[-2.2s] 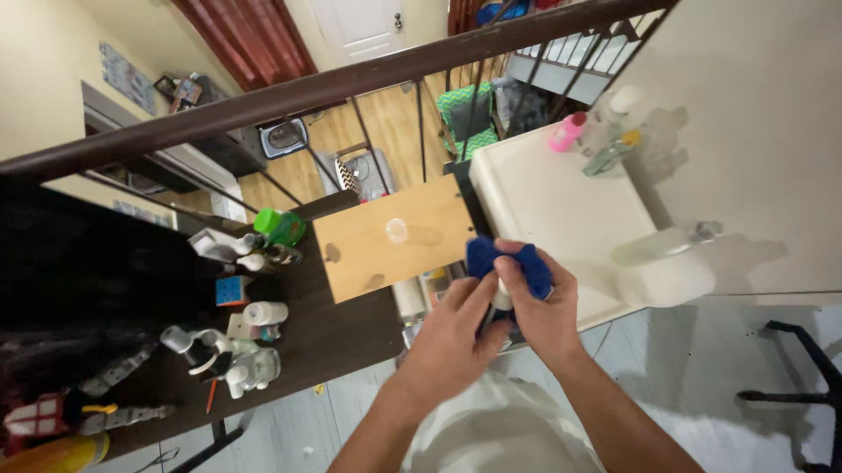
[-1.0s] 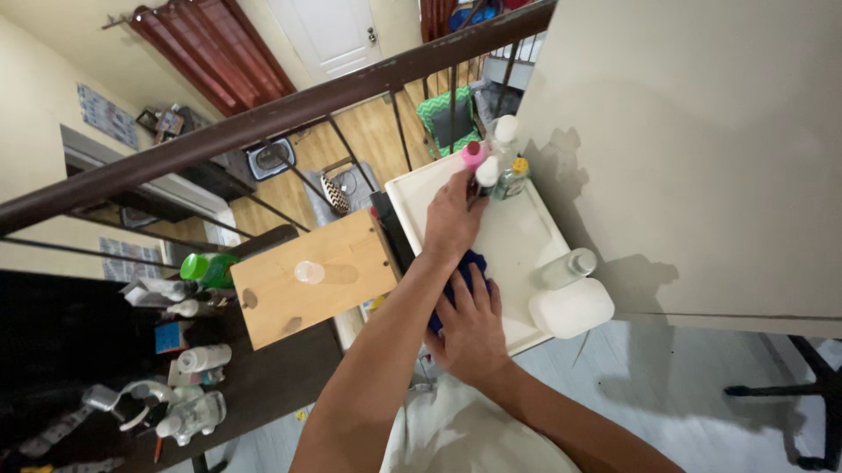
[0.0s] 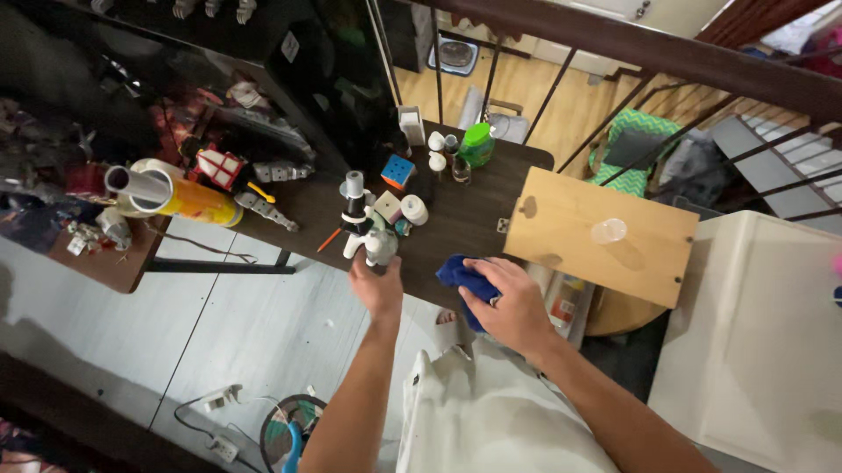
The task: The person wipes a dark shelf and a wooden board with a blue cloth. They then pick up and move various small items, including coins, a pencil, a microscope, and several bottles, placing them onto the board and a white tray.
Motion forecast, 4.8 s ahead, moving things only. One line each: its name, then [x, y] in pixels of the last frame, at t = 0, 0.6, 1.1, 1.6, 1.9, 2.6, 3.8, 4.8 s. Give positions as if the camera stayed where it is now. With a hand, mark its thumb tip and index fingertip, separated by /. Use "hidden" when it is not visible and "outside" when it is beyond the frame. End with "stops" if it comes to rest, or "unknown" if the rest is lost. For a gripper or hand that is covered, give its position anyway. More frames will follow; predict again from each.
blue cloth: [464, 280] [500, 271] [596, 309] [745, 379] [727, 361] [696, 316] [688, 328] [504, 274]
clear bottle with white cap: [380, 248] [471, 244] [590, 268] [735, 341] [733, 324] outside outside outside
white cylindrical bottle: [413, 210] [413, 210] [413, 210] [413, 210] [413, 210] [413, 210] [413, 210] [447, 212]
left hand: [394, 259]/[363, 252] [456, 249]/[475, 246] [571, 239]/[568, 200] [687, 285]/[693, 265] [733, 334]/[715, 277] outside outside [461, 218]/[437, 202]
right hand: [464, 290]/[469, 263] [499, 249]/[512, 212] [586, 313]/[592, 275] [729, 401]/[715, 319] [705, 353]/[707, 322] [640, 350]/[694, 320] [665, 356]/[682, 319] [504, 269]/[519, 237]

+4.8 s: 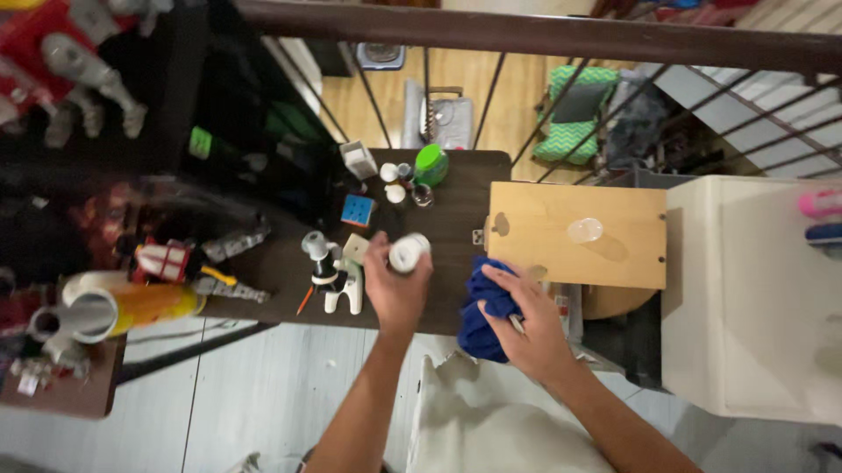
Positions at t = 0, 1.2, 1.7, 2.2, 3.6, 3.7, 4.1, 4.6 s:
blue cloth: [484, 310] [727, 360] [691, 322] [683, 336] [467, 302] [479, 312] [615, 334] [681, 361]
white cylindrical bottle: [408, 254] [753, 376] [778, 208] [794, 201] stops
small bottle with teal cap: [396, 271] [396, 271] [396, 271] [396, 271] [445, 308] [459, 327] [604, 323] [774, 293]
left hand: [425, 254]/[394, 245] [732, 389]/[752, 339] [770, 235]/[781, 188] [774, 225]/[765, 179] [442, 316]/[443, 304] [464, 326]/[459, 320] [601, 326]/[592, 318] [775, 300]/[757, 275]
right hand: [483, 304]/[487, 268] [716, 327]/[710, 325] [639, 351]/[700, 296] [674, 371]/[676, 332] [451, 349]/[462, 272] [461, 352]/[462, 286] [598, 353]/[604, 298] [664, 370]/[688, 345]

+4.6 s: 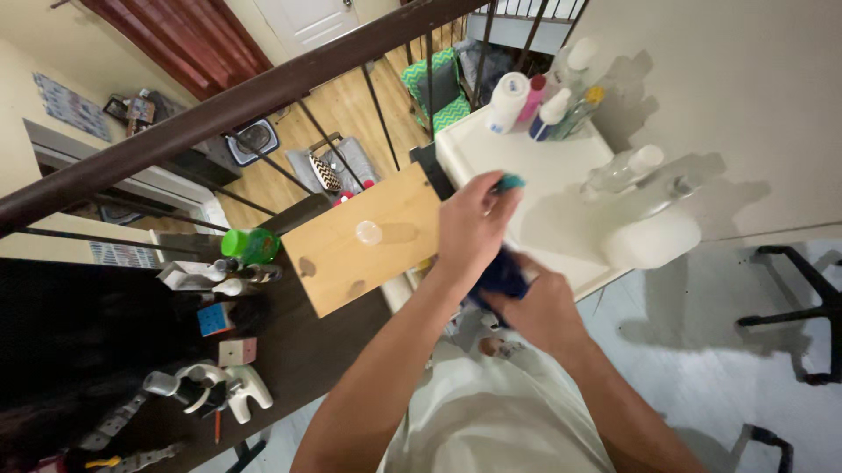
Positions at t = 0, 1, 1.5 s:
blue cloth: [500, 279] [460, 292] [299, 322]
small bottle with teal cap: [503, 189] [563, 125] hidden
left hand: [519, 190]/[502, 176] [423, 185]/[413, 173] [249, 263]/[229, 261]
right hand: [488, 296]/[502, 261] [443, 301]/[442, 273] [297, 345]/[300, 292]

